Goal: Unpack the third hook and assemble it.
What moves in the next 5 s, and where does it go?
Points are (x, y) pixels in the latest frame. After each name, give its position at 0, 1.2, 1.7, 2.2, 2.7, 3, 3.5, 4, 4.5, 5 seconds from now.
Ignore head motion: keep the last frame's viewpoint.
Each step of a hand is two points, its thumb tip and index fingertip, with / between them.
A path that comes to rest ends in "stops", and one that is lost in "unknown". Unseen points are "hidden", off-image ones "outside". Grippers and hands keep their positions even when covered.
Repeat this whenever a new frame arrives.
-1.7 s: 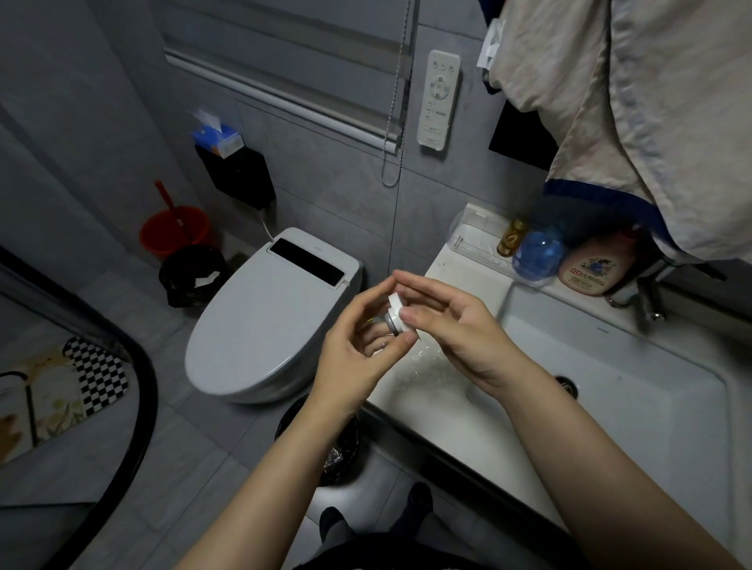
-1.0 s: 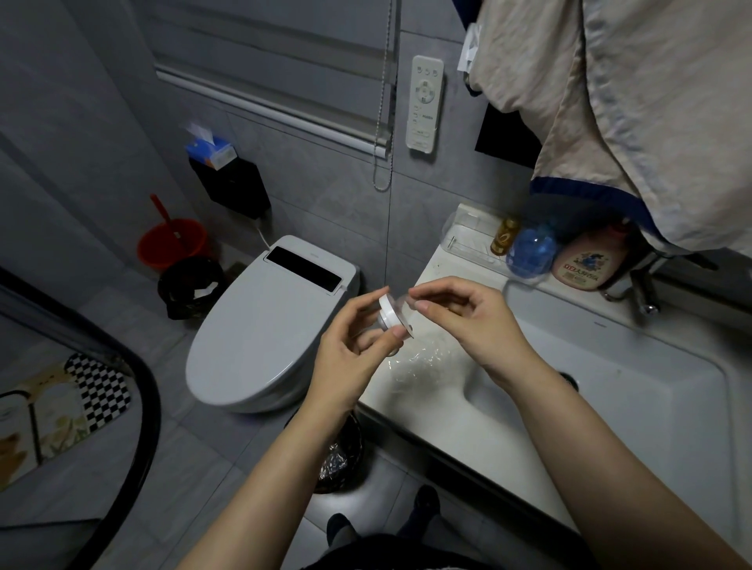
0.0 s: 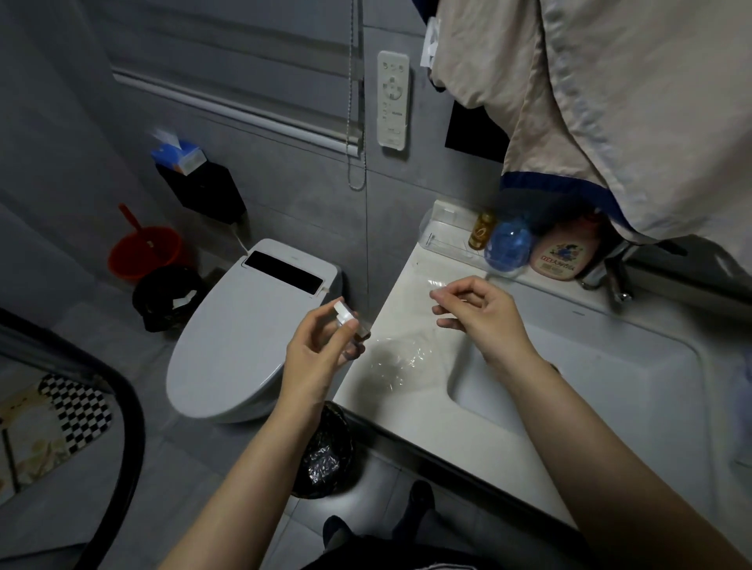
white round wall hook: (348, 317) (373, 360) (371, 360) (369, 362) (363, 350) (359, 339) (323, 327) (256, 329) (226, 360) (220, 369)
clear plastic bag: (405, 363) (405, 363) (402, 362) (401, 357) (397, 344) (396, 336) (360, 323) (316, 304) (287, 337) (274, 344)
small clear backing film: (434, 288) (442, 345) hidden hidden hidden hidden hidden (380, 296) (350, 300) (277, 285)
left hand: (354, 322)/(346, 305) (381, 349)/(371, 352) (377, 348)/(368, 355) (373, 354)/(371, 357) (367, 342)/(367, 345) (367, 334)/(363, 328) (332, 330)/(329, 314) (265, 334)/(259, 306) (232, 369)/(231, 332) (219, 379)/(218, 347)
right hand: (435, 294)/(443, 296) (437, 347)/(430, 343) (426, 344)/(416, 341) (427, 340)/(407, 333) (431, 317)/(415, 318) (422, 310)/(428, 301) (400, 308)/(392, 297) (386, 278)/(379, 267) (341, 281)/(348, 274) (271, 305)/(277, 293)

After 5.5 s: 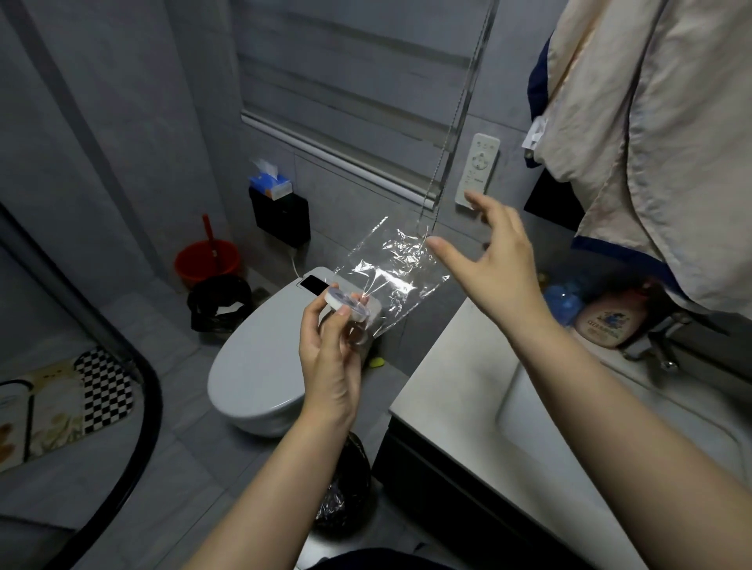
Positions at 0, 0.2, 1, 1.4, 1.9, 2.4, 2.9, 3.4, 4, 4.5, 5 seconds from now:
white round wall hook: (347, 306) (342, 302) (319, 292) (293, 281) (312, 287) (275, 316) (249, 366) (266, 413) (289, 451) (280, 452) (253, 412)
clear plastic bag: (394, 270) (376, 258) (363, 309) (360, 309) (345, 295) (306, 317) (288, 371) (312, 422) (325, 453) hidden hidden
left hand: (347, 306)/(338, 289) (341, 304)/(334, 286) (329, 298)/(324, 275) (287, 285)/(299, 263) (323, 294)/(312, 273) (287, 318)/(274, 306) (258, 368)/(245, 358) (279, 412)/(263, 407) (301, 449)/(283, 447) (292, 449)/(275, 447) (267, 406)/(244, 406)
right hand: (430, 239)/(465, 195) (408, 261)/(451, 249) (388, 287)/(370, 261) (401, 291)/(372, 295) (356, 294)/(362, 272) (324, 311)/(322, 310) (313, 363)/(313, 360) (329, 417)/(331, 416) (335, 458)/(337, 458) (330, 470)/(334, 464) (301, 449)/(290, 451)

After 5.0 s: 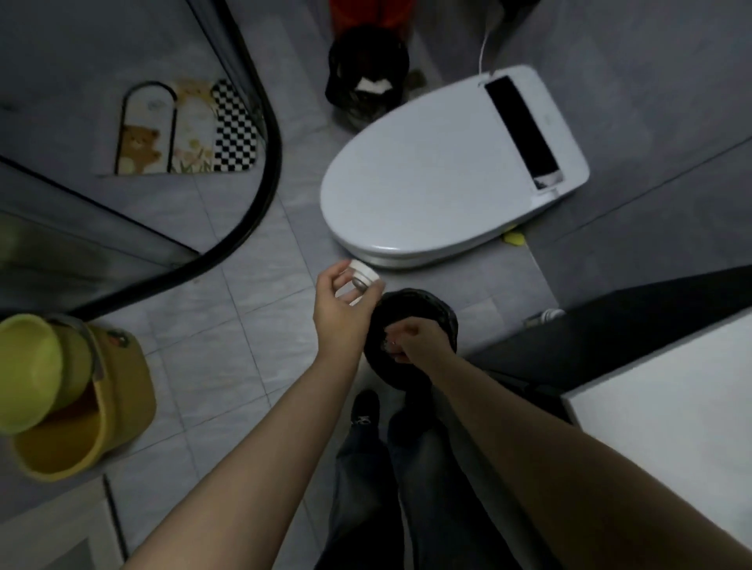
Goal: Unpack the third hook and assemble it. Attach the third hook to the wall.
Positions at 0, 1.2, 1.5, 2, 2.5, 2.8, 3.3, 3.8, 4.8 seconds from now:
white round wall hook: (361, 279) outside outside hidden hidden hidden hidden hidden hidden
left hand: (381, 281)/(352, 262) (640, 568)/outside outside unknown
right hand: (400, 337)/(387, 335) outside outside unknown

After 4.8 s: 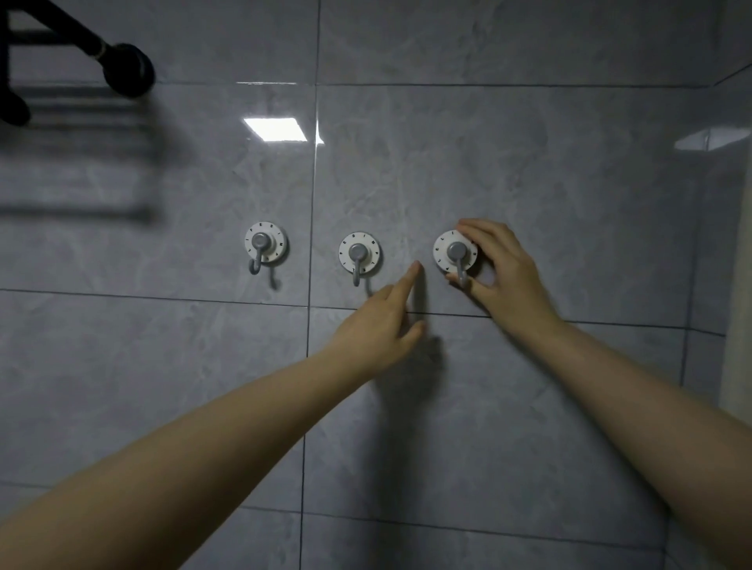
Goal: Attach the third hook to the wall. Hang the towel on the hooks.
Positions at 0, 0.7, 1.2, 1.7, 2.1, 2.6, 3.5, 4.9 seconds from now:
left hand: (424, 320)/(416, 258) (422, 304)/(438, 247) (418, 301)/(430, 263) (420, 300)/(428, 274) (422, 345)/(429, 288) (272, 402)/(275, 394) outside outside
right hand: (450, 274)/(461, 231) (453, 275)/(467, 226) (465, 274)/(472, 238) (473, 286)/(473, 243) (479, 324)/(453, 274) (335, 349)/(305, 328) outside outside

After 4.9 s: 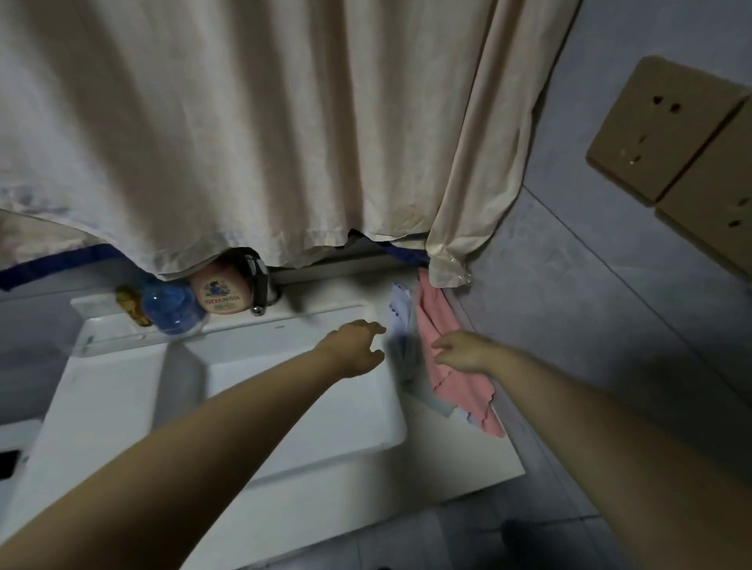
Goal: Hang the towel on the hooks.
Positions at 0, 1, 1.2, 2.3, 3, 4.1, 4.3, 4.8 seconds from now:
pink towel: (456, 367) (425, 351) (432, 367) outside hidden hidden hidden hidden
left hand: (380, 350)/(382, 324) (410, 315)/(409, 319) (422, 310)/(422, 305) outside unknown
right hand: (438, 351)/(437, 342) (434, 345)/(422, 331) (443, 318)/(438, 290) outside unknown

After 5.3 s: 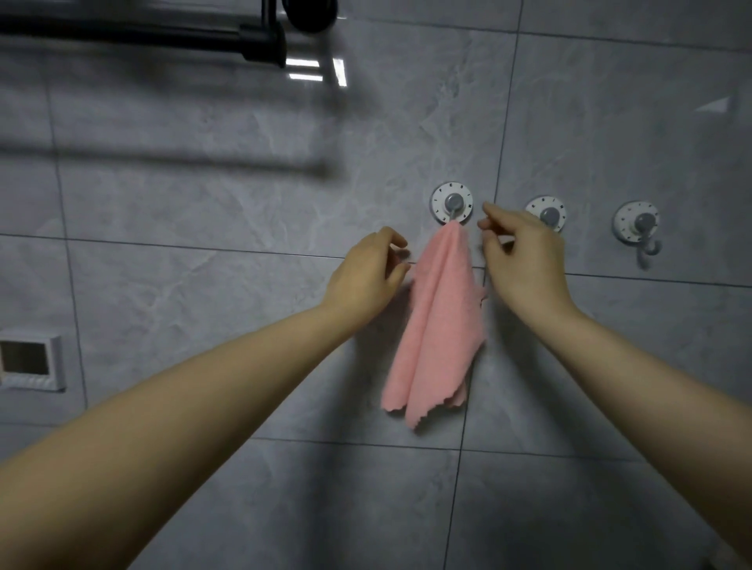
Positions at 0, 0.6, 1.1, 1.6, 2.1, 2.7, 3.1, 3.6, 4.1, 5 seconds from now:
pale green towel: outside outside outside outside outside outside outside outside outside (94, 552)
left hand: (402, 264)/(401, 248) (219, 286)/(225, 284) outside outside outside outside outside outside outside (76, 457)/(72, 470)
right hand: (493, 231)/(485, 203) (274, 281)/(261, 266) (33, 432)/(16, 419) outside outside outside outside outside outside (102, 433)/(90, 434)

